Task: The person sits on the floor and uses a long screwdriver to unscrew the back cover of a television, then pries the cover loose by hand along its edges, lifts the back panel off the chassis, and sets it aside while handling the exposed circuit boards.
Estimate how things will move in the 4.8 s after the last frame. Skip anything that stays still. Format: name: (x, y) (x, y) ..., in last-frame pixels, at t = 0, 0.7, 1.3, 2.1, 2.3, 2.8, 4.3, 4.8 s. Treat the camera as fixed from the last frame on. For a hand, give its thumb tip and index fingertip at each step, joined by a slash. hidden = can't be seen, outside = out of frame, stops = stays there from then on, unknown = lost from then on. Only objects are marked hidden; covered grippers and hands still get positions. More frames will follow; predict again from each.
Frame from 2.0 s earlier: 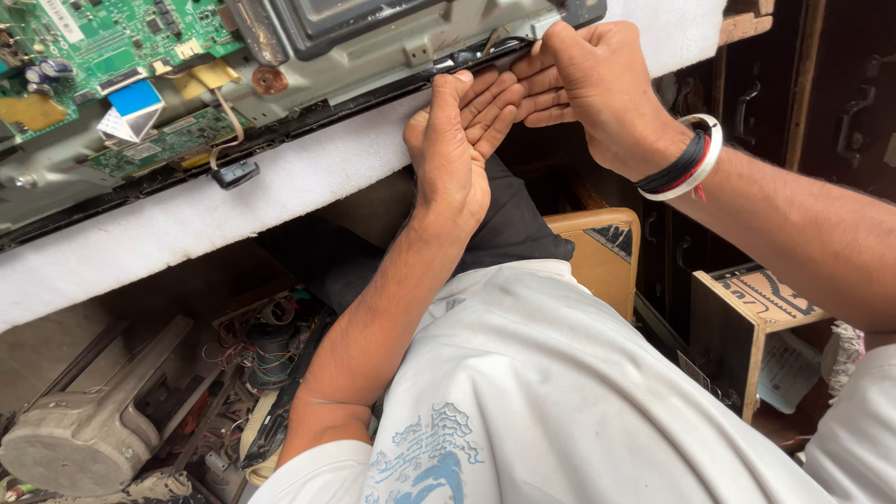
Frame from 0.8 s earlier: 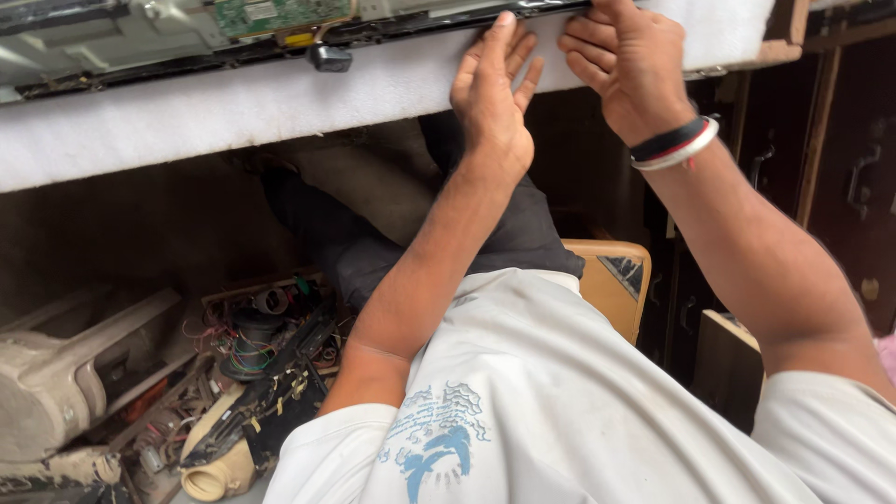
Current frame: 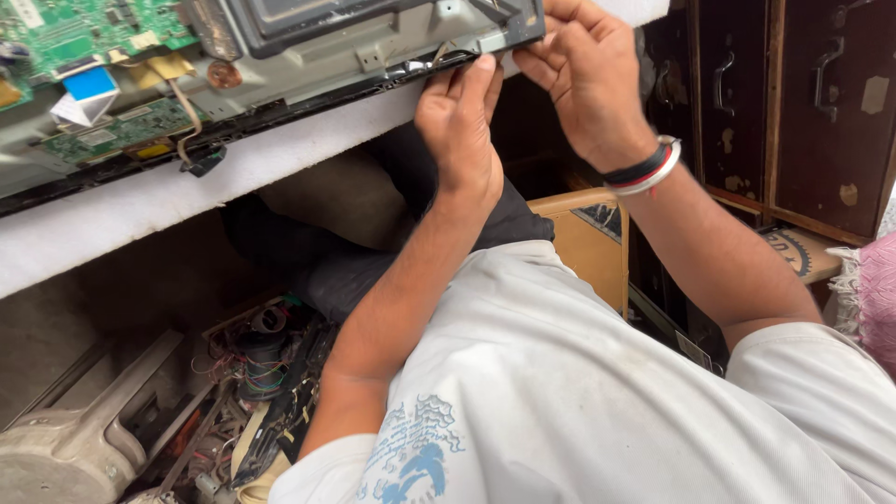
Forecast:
flat-screen television with exposed circuit boards: (224, 70) (242, 70) (229, 95) (242, 97) (248, 98) (250, 98) (400, 16) outside
left hand: (481, 66)/(474, 48) (491, 66)/(486, 50) (469, 76)/(469, 63) (392, 98)/(400, 96) (394, 99)/(400, 92) (395, 98)/(398, 91) (293, 119)/(298, 106) (83, 236)/(100, 205)
right hand: (547, 35)/(531, 9) (537, 30)/(523, 9) (540, 37)/(532, 4) (463, 68)/(465, 66) (463, 70)/(463, 62) (464, 65)/(459, 78) (354, 87)/(350, 85) (331, 46)/(334, 55)

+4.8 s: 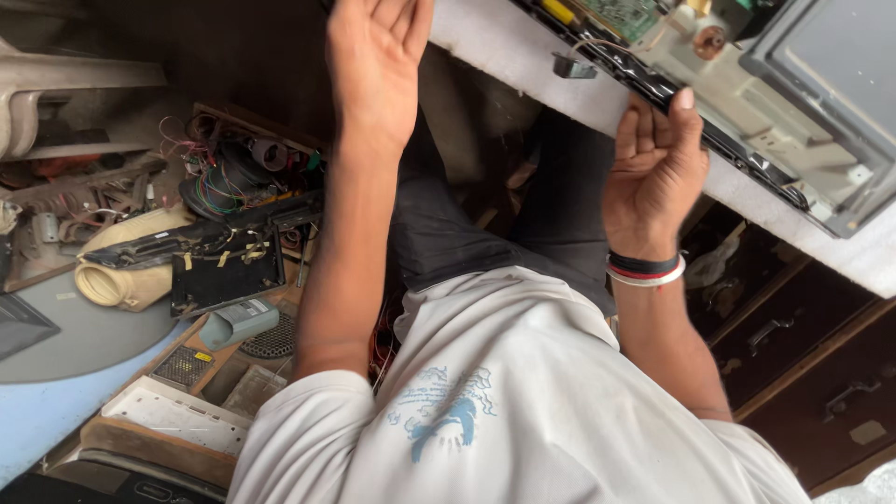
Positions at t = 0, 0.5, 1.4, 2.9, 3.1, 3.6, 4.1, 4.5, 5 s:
flat-screen television with exposed circuit boards: (763, 77) (737, 42) (605, 118) (585, 119) (582, 117) (579, 105) (558, 103) (560, 97) (550, 103)
right hand: (695, 96)/(673, 95) (767, 150)/(757, 150) (625, 194)/(610, 178) (521, 142)/(514, 141) (531, 140)/(519, 140) (484, 137)/(479, 125) (456, 119)/(441, 122) (445, 121)/(435, 119) (423, 121)/(404, 121)

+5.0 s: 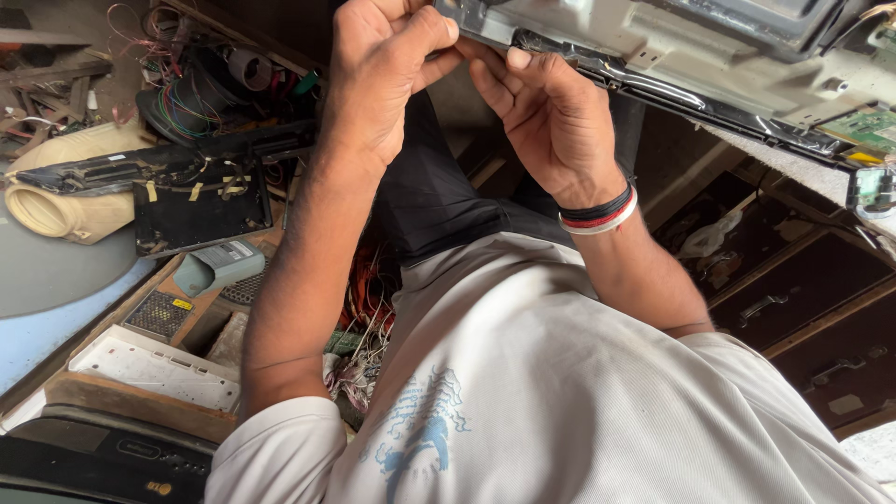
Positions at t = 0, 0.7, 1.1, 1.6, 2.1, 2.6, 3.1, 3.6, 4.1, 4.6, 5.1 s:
flat-screen television with exposed circuit boards: (700, 53) (703, 43) (717, 49) (725, 58) (718, 44) (699, 17) (696, 13) (684, 21) (676, 20) (783, 35) outside
left hand: (440, 24)/(451, 25) (444, 25)/outside (451, 28)/(472, 17) (469, 35)/(479, 29) (449, 26)/(469, 19) (416, 7)/outside (430, 16)/outside (433, 15)/outside (442, 34)/outside (419, 17)/outside (683, 172)/(712, 121)
right hand: (522, 56)/(498, 54) (521, 59)/(502, 28) (560, 66)/(524, 33) (565, 82)/(540, 44) (554, 67)/(523, 36) (490, 37)/(475, 29) (490, 45)/(484, 34) (500, 41)/(485, 19) (507, 66)/(493, 18) (486, 67)/(451, 32) outside

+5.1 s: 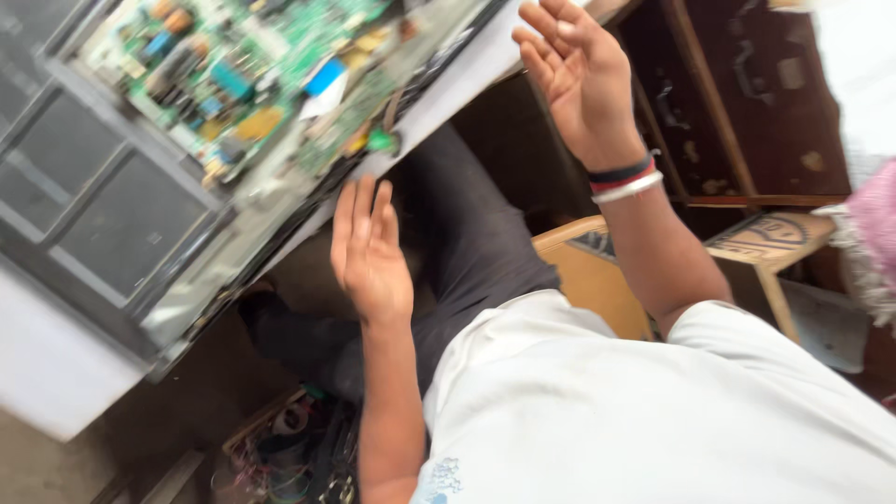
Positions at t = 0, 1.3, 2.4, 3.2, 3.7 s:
flat-screen television with exposed circuit boards: (189, 119) (304, 151) (297, 166) (210, 128) (225, 163)
left hand: (358, 225)/(349, 185) (425, 224)/(415, 200) (470, 173)/(463, 159) (88, 394)/(89, 368) outside
right hand: (566, 26)/(536, 1) (544, 94)/(504, 101) (534, 92)/(502, 82) (511, 72)/(497, 71) (517, 51)/(506, 55)

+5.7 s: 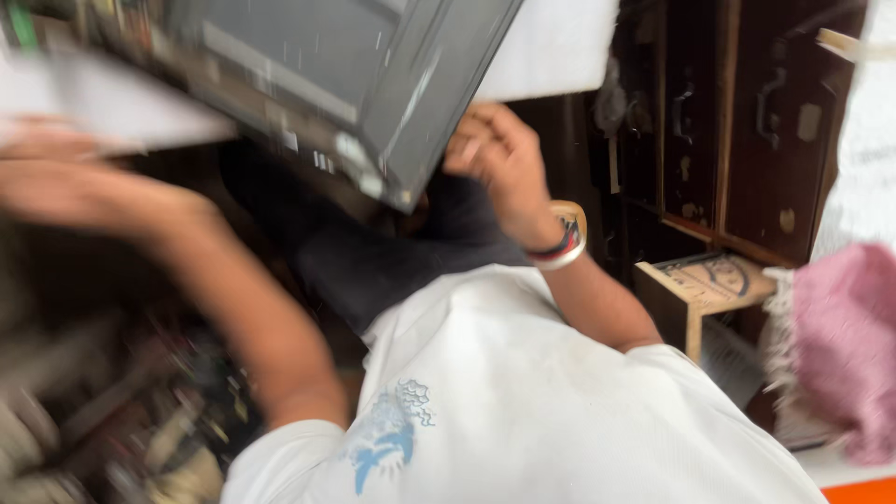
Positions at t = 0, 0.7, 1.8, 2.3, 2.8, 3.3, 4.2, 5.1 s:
flat-screen television with exposed circuit boards: (301, 70) (409, 112) (401, 108) outside (230, 51) stops
wooden tool drawer: outside outside outside outside outside outside (587, 140) (575, 125)
right hand: (466, 143)/(451, 112) (465, 111)/(458, 34) (461, 118)/(455, 51) (591, 23)/(584, 33) (573, 125)/(570, 127) outside (634, 194)/(625, 207) (637, 111)/(643, 98)

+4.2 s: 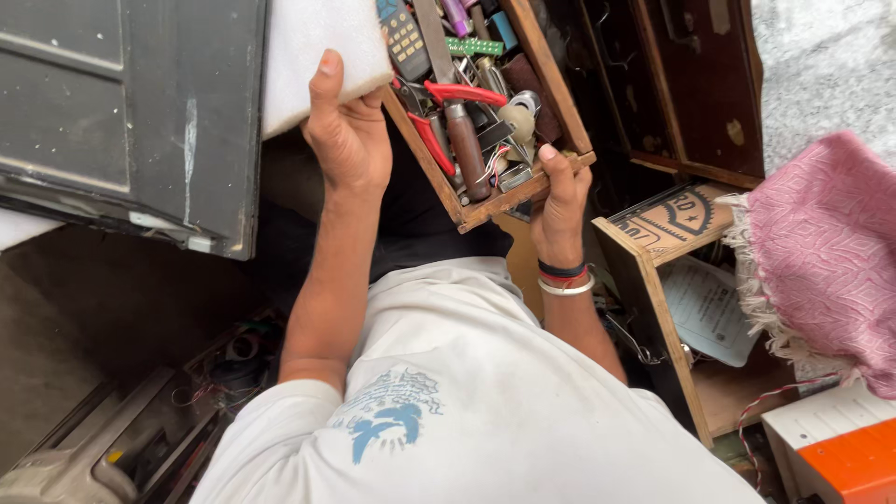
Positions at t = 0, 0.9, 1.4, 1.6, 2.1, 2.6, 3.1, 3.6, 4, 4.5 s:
flat-screen television with exposed circuit boards: (126, 112) (126, 112) (126, 112) (126, 112) (243, 131) (254, 142) (250, 140) (247, 136) (245, 126) (225, 138)
wooden tool drawer: (476, 105) (432, 97) stops
yellow-handled screwdriver: hidden hidden hidden hidden outside (183, 120) (163, 125) (139, 128) (145, 150) (237, 142)
left hand: (325, 67)/(336, 27) (320, 75)/(324, 49) (304, 141)/(316, 122) (291, 150)/(298, 127) (241, 167)/(242, 131) (251, 162)/(249, 140) (252, 163)/(246, 134) (257, 154)/(249, 126) (272, 133)/(268, 115) (252, 137)/(244, 114)
right hand: (549, 151)/(547, 167) (501, 58)/(497, 42) (444, 44)/(452, 5) outside (413, 17)/outside (217, 105)/(196, 106) (207, 105)/(141, 121) (176, 117)/(119, 120) (212, 153)/(148, 138) (279, 149)/(240, 142)

